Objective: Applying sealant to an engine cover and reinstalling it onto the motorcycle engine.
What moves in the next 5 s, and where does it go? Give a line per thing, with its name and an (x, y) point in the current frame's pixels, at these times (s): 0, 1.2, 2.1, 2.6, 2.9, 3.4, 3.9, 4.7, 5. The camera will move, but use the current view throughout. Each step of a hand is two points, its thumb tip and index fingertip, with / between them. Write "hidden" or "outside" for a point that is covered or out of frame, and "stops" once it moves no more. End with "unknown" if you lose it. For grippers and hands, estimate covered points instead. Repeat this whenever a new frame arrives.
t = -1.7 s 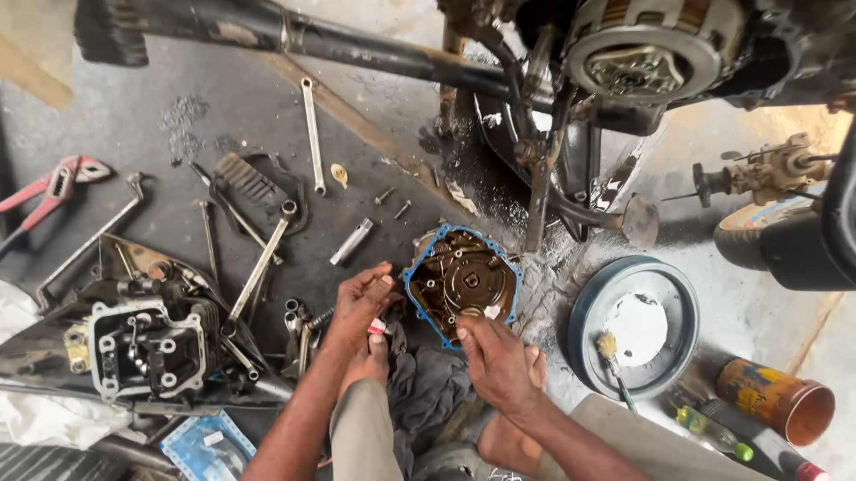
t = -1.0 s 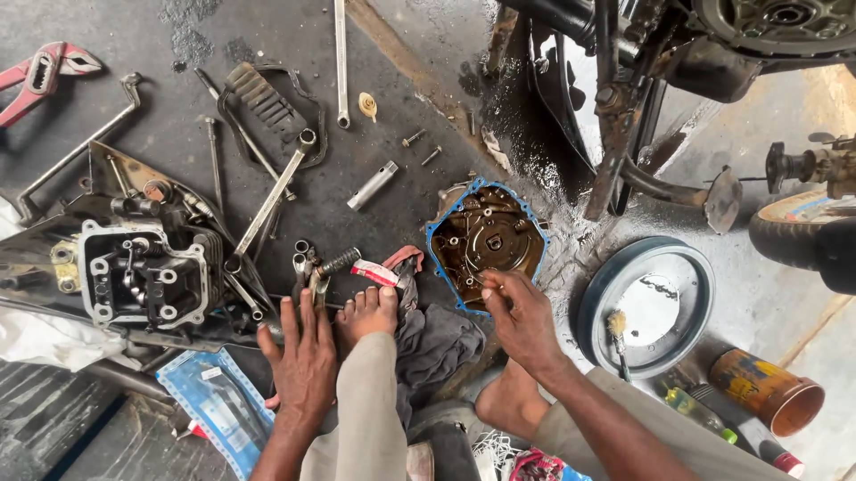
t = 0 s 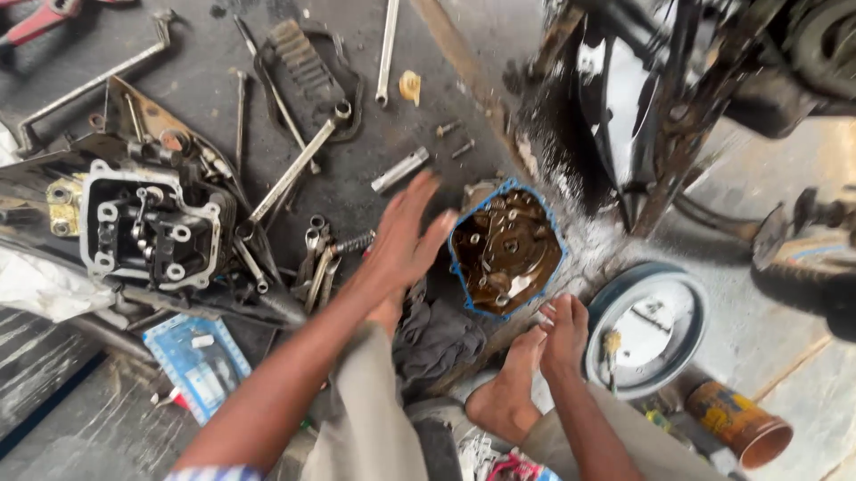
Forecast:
engine cover with blue gasket: (506, 249) (499, 321) outside (809, 352) (798, 307) (774, 271) stops
left hand: (445, 221)/(430, 185) (440, 255)/(436, 246) (736, 424)/(774, 313) (601, 228)/(626, 180) (618, 193)/(647, 152) (620, 163)/(636, 131) (574, 141)/(593, 124) (576, 129)/(598, 135) (567, 122)/(590, 132)
right hand: (566, 297)/(568, 293) (574, 326)/(525, 307) outside outside outside outside/(830, 233) outside (792, 431)/outside (773, 430)/outside

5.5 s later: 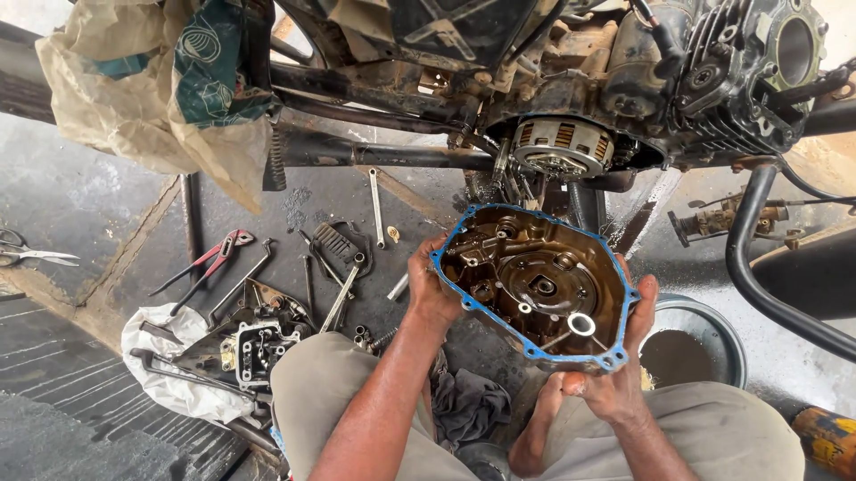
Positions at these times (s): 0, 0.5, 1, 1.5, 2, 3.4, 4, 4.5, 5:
engine cover with blue gasket: (535, 285) (522, 333) (534, 331) (596, 421) outside (619, 446) (612, 420) (593, 368) (570, 318)
left hand: (442, 240)/(458, 233) (427, 253)/(447, 239) (427, 248)/(454, 232) (510, 267)/(554, 245) (672, 340)/(716, 346) (483, 415)/(540, 395) outside/(485, 340) (454, 318)/(491, 280) (456, 255)/(483, 247)
right hand: (568, 392)/(654, 284) (549, 449)/(652, 360) (581, 460)/(680, 377) unknown

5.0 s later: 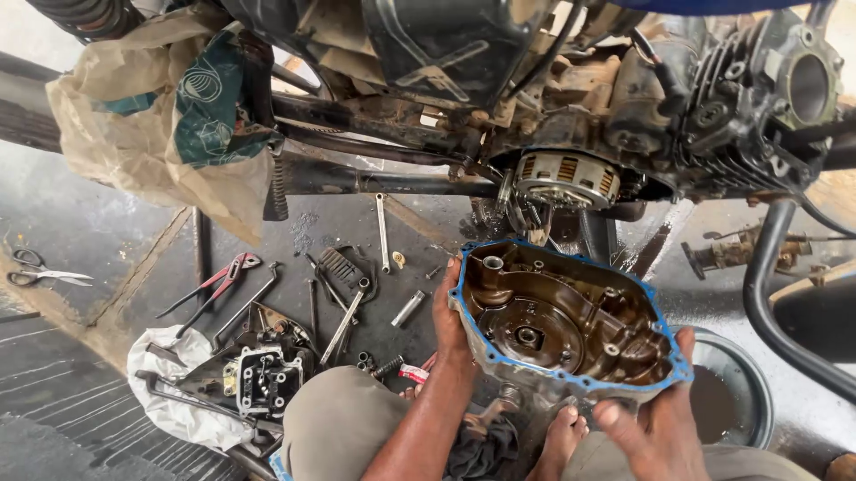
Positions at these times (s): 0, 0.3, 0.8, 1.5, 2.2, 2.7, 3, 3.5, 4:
engine cover with blue gasket: (564, 325) (565, 315) (561, 305) (560, 279) (543, 295) (523, 314) (523, 302) (528, 275) (516, 264)
left hand: (450, 261)/(477, 254) (454, 250)/(484, 247) (464, 239)/(486, 237) (471, 226)/(494, 229) (460, 243)/(488, 239) (455, 237)/(471, 238) (449, 239)/(468, 240) (456, 233)/(473, 231) (450, 225)/(466, 224)
right hand: (606, 404)/(687, 339) (582, 397)/(678, 336) (574, 373)/(643, 318) (573, 344)/(660, 302) (545, 377)/(663, 325) (515, 415)/(618, 364) (525, 391)/(629, 336) (536, 347)/(641, 280) (533, 316)/(628, 259)

